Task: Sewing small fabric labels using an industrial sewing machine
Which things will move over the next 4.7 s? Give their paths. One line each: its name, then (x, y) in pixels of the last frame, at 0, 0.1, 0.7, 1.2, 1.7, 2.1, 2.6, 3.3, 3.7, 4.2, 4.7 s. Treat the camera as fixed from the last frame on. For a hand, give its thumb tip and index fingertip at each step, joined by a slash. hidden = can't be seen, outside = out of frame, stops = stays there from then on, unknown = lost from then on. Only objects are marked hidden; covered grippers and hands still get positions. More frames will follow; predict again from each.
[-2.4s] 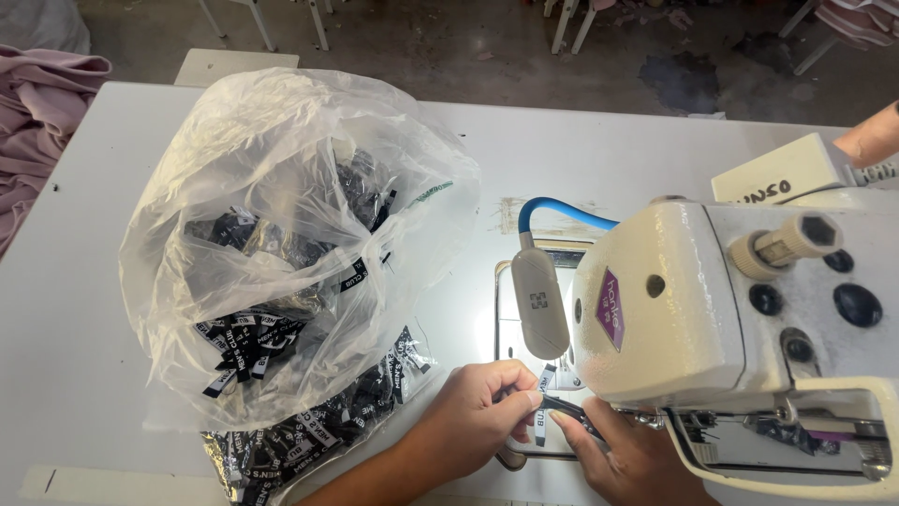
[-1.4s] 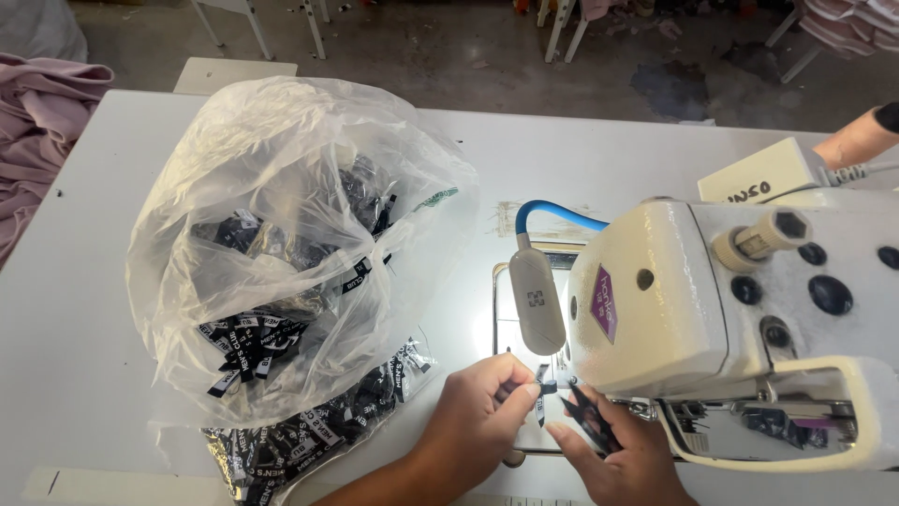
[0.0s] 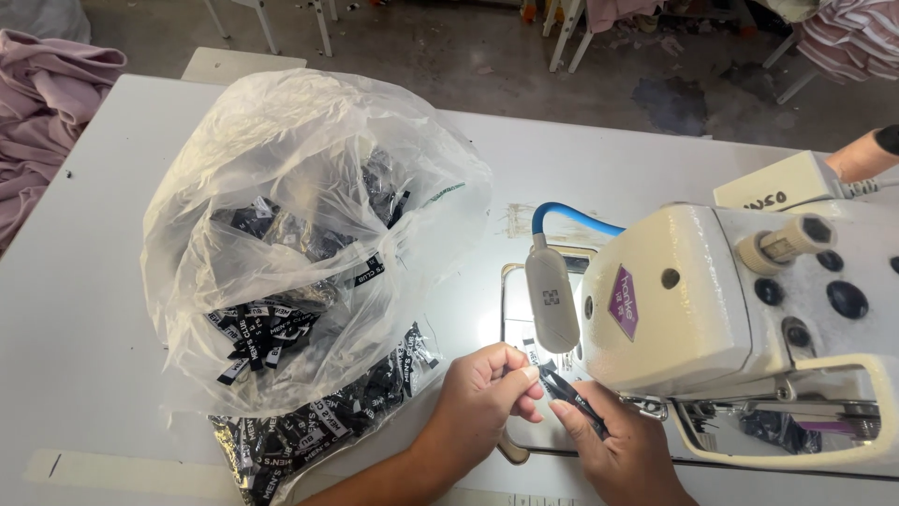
black thread snips: (570, 398) (571, 398) (574, 399) (596, 401) (582, 407) (585, 407) (583, 411) stops
long black brand label: (534, 361) (535, 362) (537, 363) (542, 389) (541, 402) (545, 401) (548, 405) (547, 404) (546, 402) stops
small black size tag: hidden hidden hidden (550, 384) (552, 397) (554, 397) (556, 401) (556, 402) (555, 400) stops
left hand: (535, 371)/(527, 387) (534, 373)/(528, 388) (536, 377)/(525, 389) (538, 379)/(529, 396) (540, 392)/(535, 410) (542, 393)/(538, 410) (544, 399)/(538, 416) (542, 397)/(538, 415) (543, 393)/(537, 412) stops
right hand: (564, 406)/(567, 416) (564, 407)/(570, 416) (563, 405)/(573, 425) (579, 412)/(583, 376) (561, 413)/(581, 383) (563, 413)/(586, 376) (562, 415)/(588, 381) (565, 415)/(573, 410) (565, 417)/(588, 426) (561, 411)/(602, 429) (559, 420)/(571, 418)

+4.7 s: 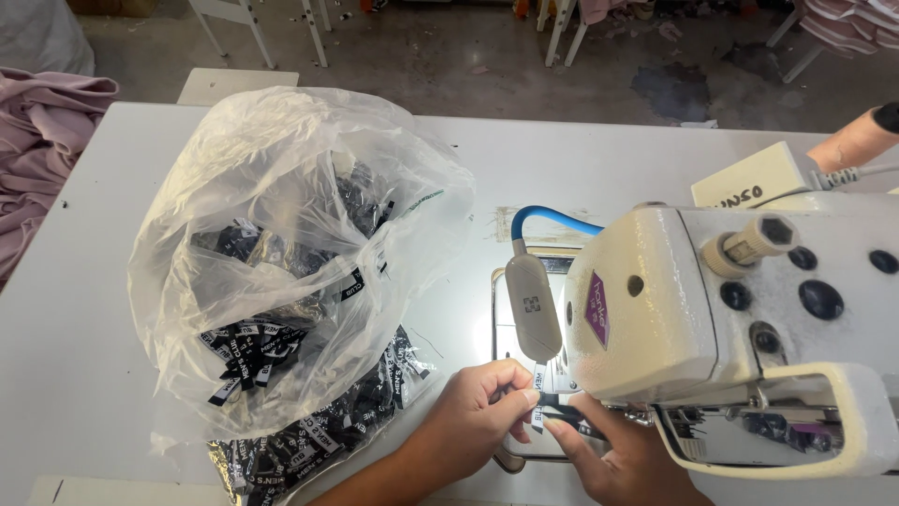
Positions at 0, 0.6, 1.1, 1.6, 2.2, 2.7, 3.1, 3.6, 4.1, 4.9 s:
black thread snips: (575, 417) (590, 409) (590, 405) (592, 409) (586, 443) (592, 468) (605, 426) (599, 422) (577, 411) (576, 411)
long black brand label: (538, 401) (539, 412) (540, 411) (545, 413) (551, 422) (559, 410) (548, 390) (548, 404) (533, 401) (536, 403)
left hand: (534, 396)/(528, 414) (522, 409)/(539, 413) (520, 409)/(522, 423) (532, 401)/(522, 417) (541, 412)/(538, 423) (537, 386)/(535, 403) (531, 398)/(544, 389) (538, 407)/(550, 397) (526, 393)/(525, 373) (526, 395)/(527, 375)
right hand: (552, 425)/(566, 422) (558, 405)/(561, 417) (563, 406)/(562, 416) (561, 401)/(561, 415) (568, 423)/(565, 425) (592, 430)/(574, 415) (573, 414)/(564, 397) (562, 412)/(563, 428) (551, 417)/(579, 390) (554, 410)/(580, 380)

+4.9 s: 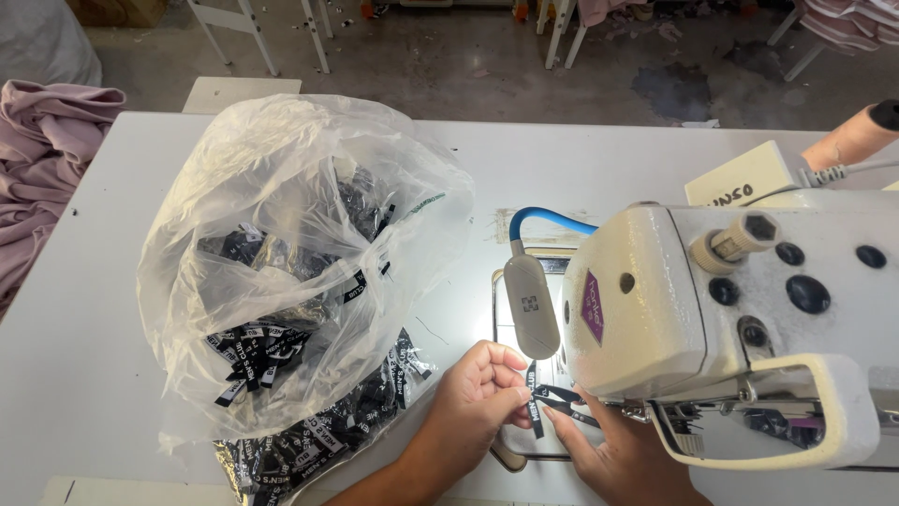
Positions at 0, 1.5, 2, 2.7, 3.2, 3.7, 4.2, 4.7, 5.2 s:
black thread snips: (573, 406) (575, 406) (574, 410) (591, 441) (599, 442) (598, 434) (585, 410) stops
long black brand label: (534, 399) (533, 400) (532, 402) (540, 395) (552, 420) (553, 399) (534, 390) (537, 396) (541, 401)
left hand: (524, 391)/(525, 372) (521, 397)/(520, 384) (521, 398)/(522, 386) (530, 398)/(526, 395) (543, 420)/(541, 417) (546, 413)/(532, 427) (528, 385)/(523, 404) (531, 395)/(530, 410) (531, 404)/(529, 418)
right hand: (551, 405)/(576, 376) (550, 409)/(579, 380) (547, 410)/(577, 392) (551, 432)/(561, 418) (572, 418)/(574, 430) (561, 414)/(568, 431) (561, 419)/(570, 393) (556, 416)/(562, 425) (557, 416)/(566, 417)

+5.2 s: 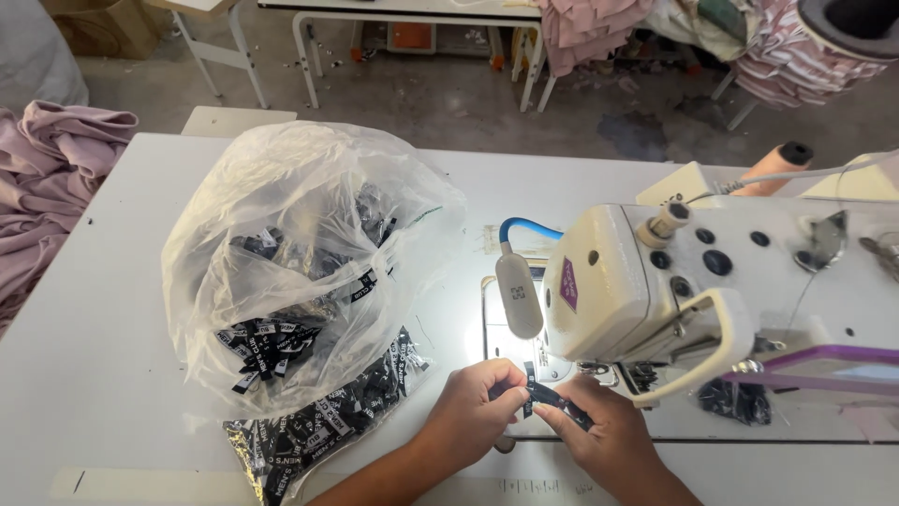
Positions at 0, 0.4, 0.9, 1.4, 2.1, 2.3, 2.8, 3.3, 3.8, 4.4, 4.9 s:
black thread snips: (565, 406) (660, 419) (779, 431) stops
long black brand label: (530, 389) (529, 392) (538, 407) (526, 382) (513, 410) hidden hidden hidden hidden (514, 400) (511, 418)
small black size tag: (534, 392) (536, 396) (545, 412) (546, 399) (540, 399) (539, 389) (532, 382) (531, 381) (536, 401) stops
left hand: (521, 393)/(520, 405) (522, 392)/(516, 408) (534, 412)/(529, 422) (528, 396)/(519, 401) (530, 395)/(529, 407) (526, 392)/(524, 404) (520, 384)/(520, 397) (522, 381)/(522, 395) (530, 401)/(522, 414) (511, 390)/(526, 391) (527, 400)/(524, 410)
right hand: (543, 410)/(551, 412) (638, 416)/(629, 394) (557, 412)/(544, 401) (557, 392)/(554, 398) (548, 394)/(540, 403) (562, 378)/(557, 359) (555, 361)/(568, 385) (570, 369)/(571, 356) (546, 398)/(544, 412) (553, 393)/(546, 383) (542, 404)/(532, 403)

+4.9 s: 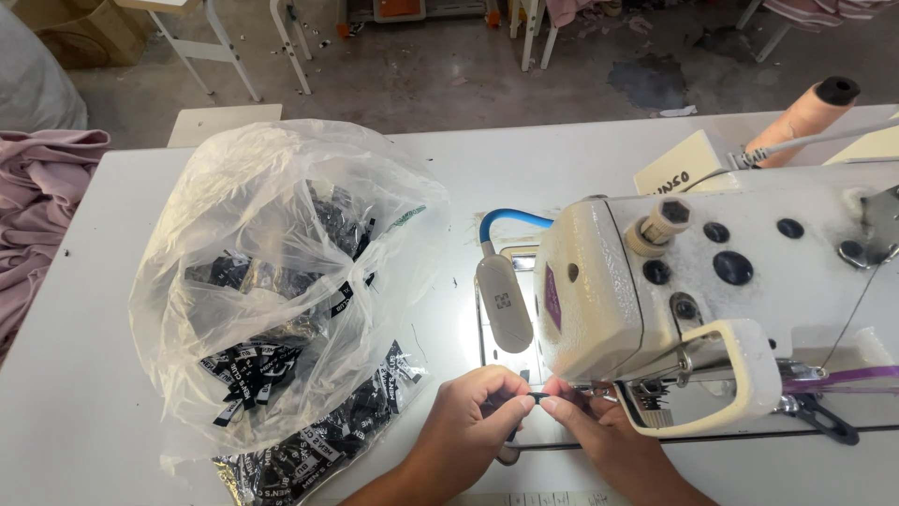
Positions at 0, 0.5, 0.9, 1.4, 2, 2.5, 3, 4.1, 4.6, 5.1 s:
long black brand label: (511, 423) (508, 423) (516, 425) (521, 400) (523, 398) (537, 428) (537, 420) stops
small black size tag: (538, 398) (532, 402) (538, 401) (540, 403) (539, 402) (543, 435) (548, 482) (549, 474) stops
left hand: (528, 402)/(526, 413) (524, 400)/(523, 409) (522, 402)/(531, 406) (533, 405)/(534, 412) (520, 405)/(522, 373) (523, 404)/(517, 428) (528, 418)/(523, 431) (525, 392)/(524, 387) (518, 408)/(528, 404) (527, 413)/(527, 408)
right hand: (548, 401)/(539, 397) (551, 413)/(543, 408) (548, 408)/(543, 399) (548, 406)/(543, 403) (554, 407)/(550, 400) (571, 454)/(573, 454) (555, 477)/(552, 469) (563, 471)/(556, 469) stops

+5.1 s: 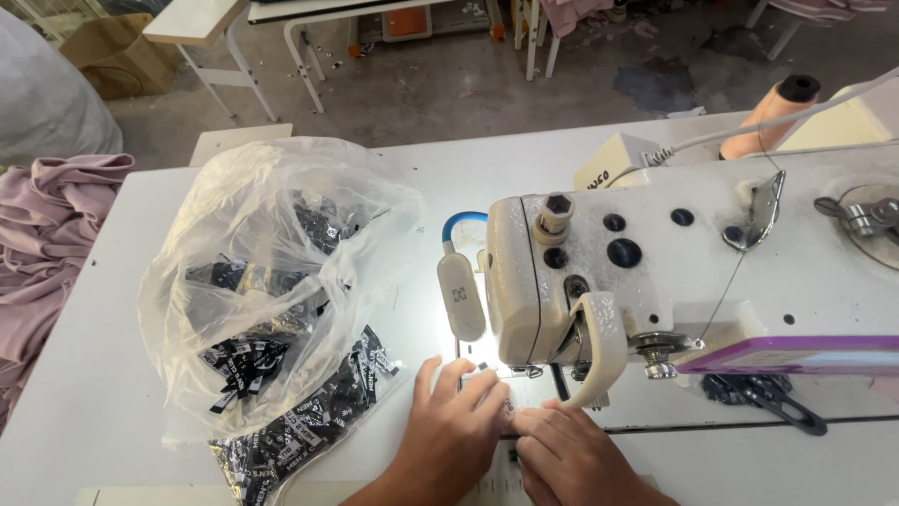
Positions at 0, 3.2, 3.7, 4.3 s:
left hand: (495, 400)/(497, 396) (517, 386)/(512, 340) (510, 394)/(511, 340) (549, 487)/(548, 446)

